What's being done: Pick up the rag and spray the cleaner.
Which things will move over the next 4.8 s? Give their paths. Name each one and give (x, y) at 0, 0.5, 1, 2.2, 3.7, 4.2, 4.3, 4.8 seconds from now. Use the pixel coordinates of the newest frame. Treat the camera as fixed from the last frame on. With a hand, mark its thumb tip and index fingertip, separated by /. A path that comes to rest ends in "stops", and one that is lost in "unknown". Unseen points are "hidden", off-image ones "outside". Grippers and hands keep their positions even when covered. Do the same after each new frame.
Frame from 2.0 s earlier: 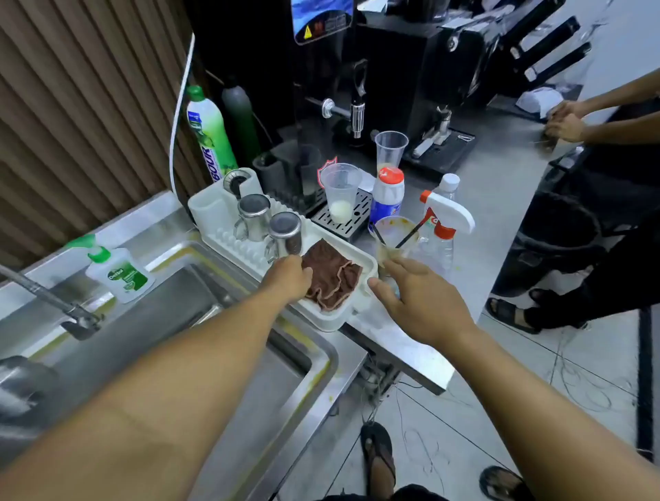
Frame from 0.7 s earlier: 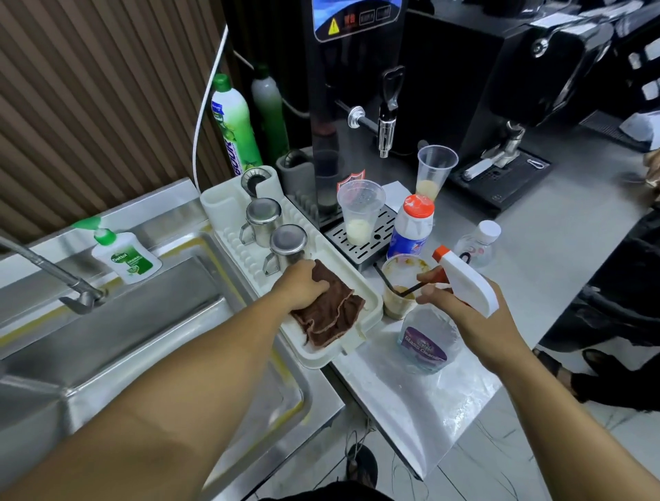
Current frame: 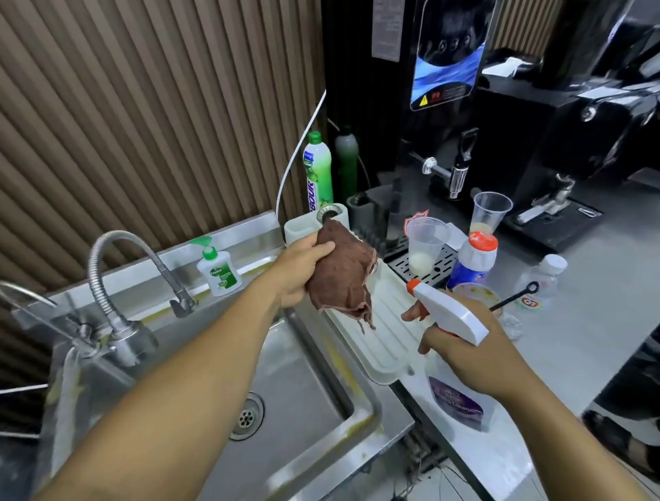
brown rag: (342, 271) (299, 259) (289, 238) (305, 249) (309, 231) (311, 226) (313, 225) (322, 232)
cleaner spray bottle with white trigger head: (457, 367) (381, 388) (411, 364) (387, 337) (394, 363) (418, 366) (414, 366) (406, 344)
left hand: (333, 246)/(342, 237) (277, 238)/(293, 228) (263, 218)/(290, 214) (281, 225)/(303, 223) (284, 208)/(311, 210) (285, 203)/(313, 203) (286, 201)/(314, 202) (297, 207)/(319, 207)
right hand: (427, 336)/(405, 306) (342, 334)/(334, 336) (371, 310)/(371, 314) (352, 289)/(355, 290) (358, 320)/(357, 321) (383, 315)/(388, 319) (379, 314)/(381, 316) (369, 292)/(374, 295)

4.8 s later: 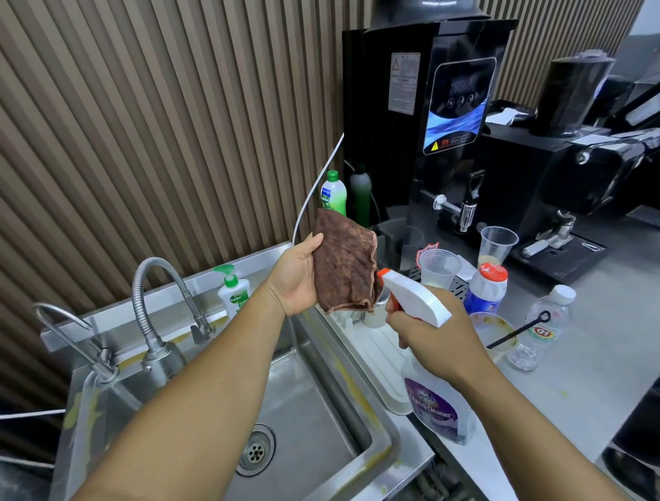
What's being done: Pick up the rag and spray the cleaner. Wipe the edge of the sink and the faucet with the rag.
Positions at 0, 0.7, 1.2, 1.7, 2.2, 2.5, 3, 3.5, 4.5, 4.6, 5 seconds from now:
brown rag: (344, 261) (352, 255) (392, 267) (398, 289) (388, 299) (375, 311) (311, 333) (226, 368) (76, 419) (91, 413) (128, 387)
cleaner spray bottle with white trigger head: (432, 364) (447, 380) (513, 367) (520, 367) (516, 370) (516, 370) (516, 370) hidden hidden hidden hidden
flexible metal gooseneck faucet: (152, 262) (152, 262) (152, 262) (152, 262) (152, 262) (152, 262) (152, 262) (152, 262) (195, 253) (208, 247) (224, 239)
left hand: (323, 238)/(342, 238) (329, 233)/(349, 232) (374, 246)/(394, 245) (381, 266)/(404, 265) (373, 275)/(390, 271) (360, 285)/(376, 280) (295, 303)/(322, 303) (209, 346)/(220, 330) (24, 419)/(71, 392) (43, 411)/(87, 389) (114, 378)/(130, 372)
right hand: (395, 315)/(400, 318) (405, 333)/(405, 331) (497, 328)/(505, 322) (517, 333)/(525, 333) (521, 359)/(549, 352) (527, 396)/(554, 387) (333, 311)/(330, 321) (223, 320)/(235, 349) (215, 313)/(212, 328) (240, 290)/(235, 315) (251, 260)/(258, 278)

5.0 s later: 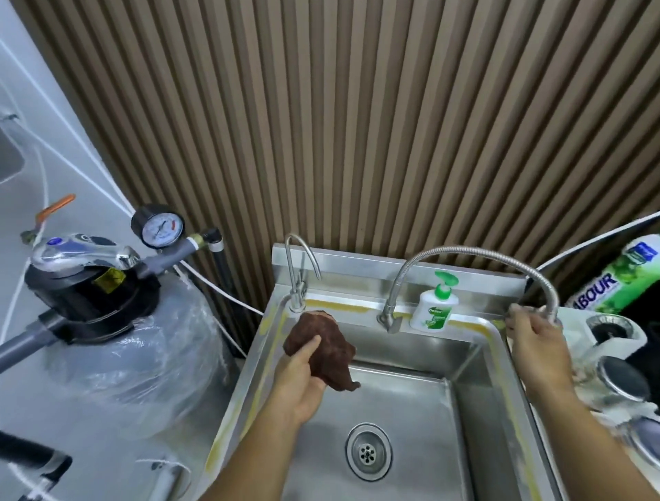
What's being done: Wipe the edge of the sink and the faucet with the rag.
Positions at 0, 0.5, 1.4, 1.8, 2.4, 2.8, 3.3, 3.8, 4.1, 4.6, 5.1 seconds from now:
brown rag: (325, 349) (330, 284) (294, 249) (309, 249) (320, 259) (364, 262) (347, 270) (330, 270) (332, 281) (324, 290) (342, 306)
flexible metal gooseneck faucet: (474, 251) (455, 260) stops
left hand: (321, 336)/(328, 333) (321, 277)/(323, 276) (310, 242)/(281, 242) (324, 250)/(296, 243) (331, 271)/(310, 248) (374, 291)/(384, 256) (363, 301)/(363, 264) (342, 276)/(319, 262) (346, 273)/(343, 278) (340, 301)/(332, 286) (350, 333)/(354, 308)
right hand: (512, 303)/(499, 322) (422, 322)/(420, 323) (381, 309)/(383, 313) (383, 313)/(384, 313) stops

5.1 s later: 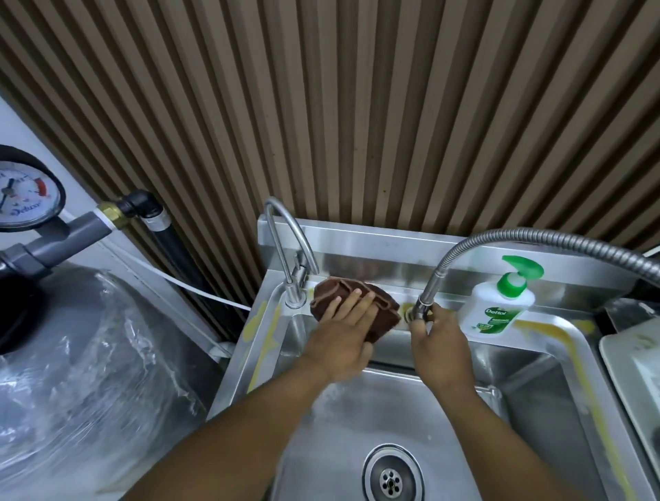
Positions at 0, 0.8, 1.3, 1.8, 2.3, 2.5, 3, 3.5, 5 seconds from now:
brown rag: (356, 302) (340, 301) (345, 304) (370, 301) (342, 295) (361, 297) (373, 298) (365, 297) (371, 304)
left hand: (368, 342)/(374, 302) (342, 335)/(353, 293) (342, 339)/(360, 301) (375, 329)/(390, 297) (353, 315)/(351, 281) (361, 338)/(377, 303) (379, 339)/(397, 301) (370, 339)/(389, 298) (376, 332)/(396, 313)

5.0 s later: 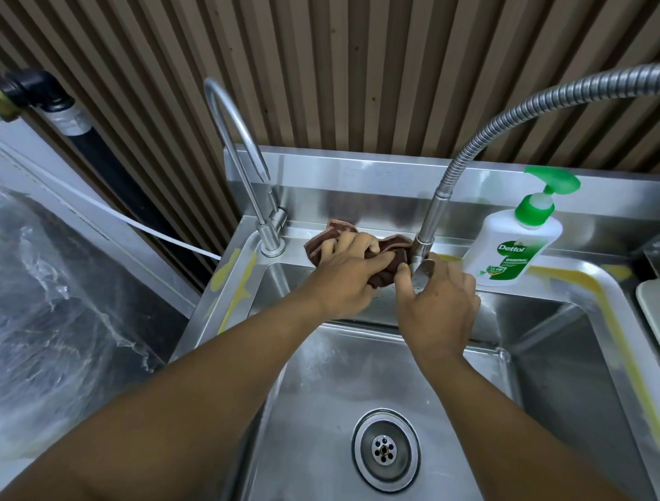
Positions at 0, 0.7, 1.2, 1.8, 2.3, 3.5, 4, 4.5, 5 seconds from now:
brown rag: (361, 251) (316, 238) (326, 242) (316, 232) (340, 248) (327, 260) (345, 306) (367, 302) (313, 277)
left hand: (366, 282)/(391, 261) (339, 281)/(325, 225) (341, 296)/(337, 232) (343, 232)/(314, 223) (371, 268)/(355, 245) (330, 294)/(334, 248) (348, 295)/(348, 282) (363, 296)/(371, 282) (302, 271)/(308, 260)

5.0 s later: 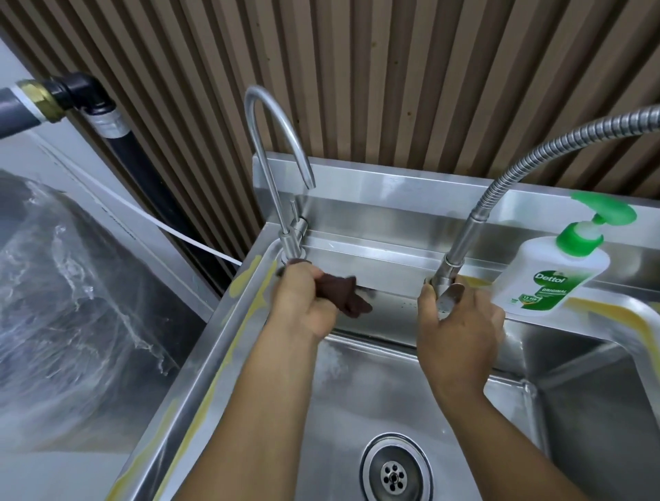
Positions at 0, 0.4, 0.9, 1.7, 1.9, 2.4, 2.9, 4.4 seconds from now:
brown rag: (333, 290) (342, 298) (376, 301) (312, 283) (246, 271) (266, 265) (259, 269) (260, 306)
left hand: (322, 283)/(330, 272) (335, 292)/(335, 277) (371, 299)/(375, 287) (308, 281)/(313, 266) (235, 241)/(259, 241) (276, 297)/(271, 254) (280, 300)/(269, 262) (277, 339)/(256, 281)
right hand: (432, 287)/(442, 290) (433, 287)/(444, 292) (432, 288)/(447, 290) (430, 285)/(439, 293) (400, 304)/(459, 284) (307, 304)/(331, 248) (315, 302)/(319, 248) (326, 299)/(319, 246)

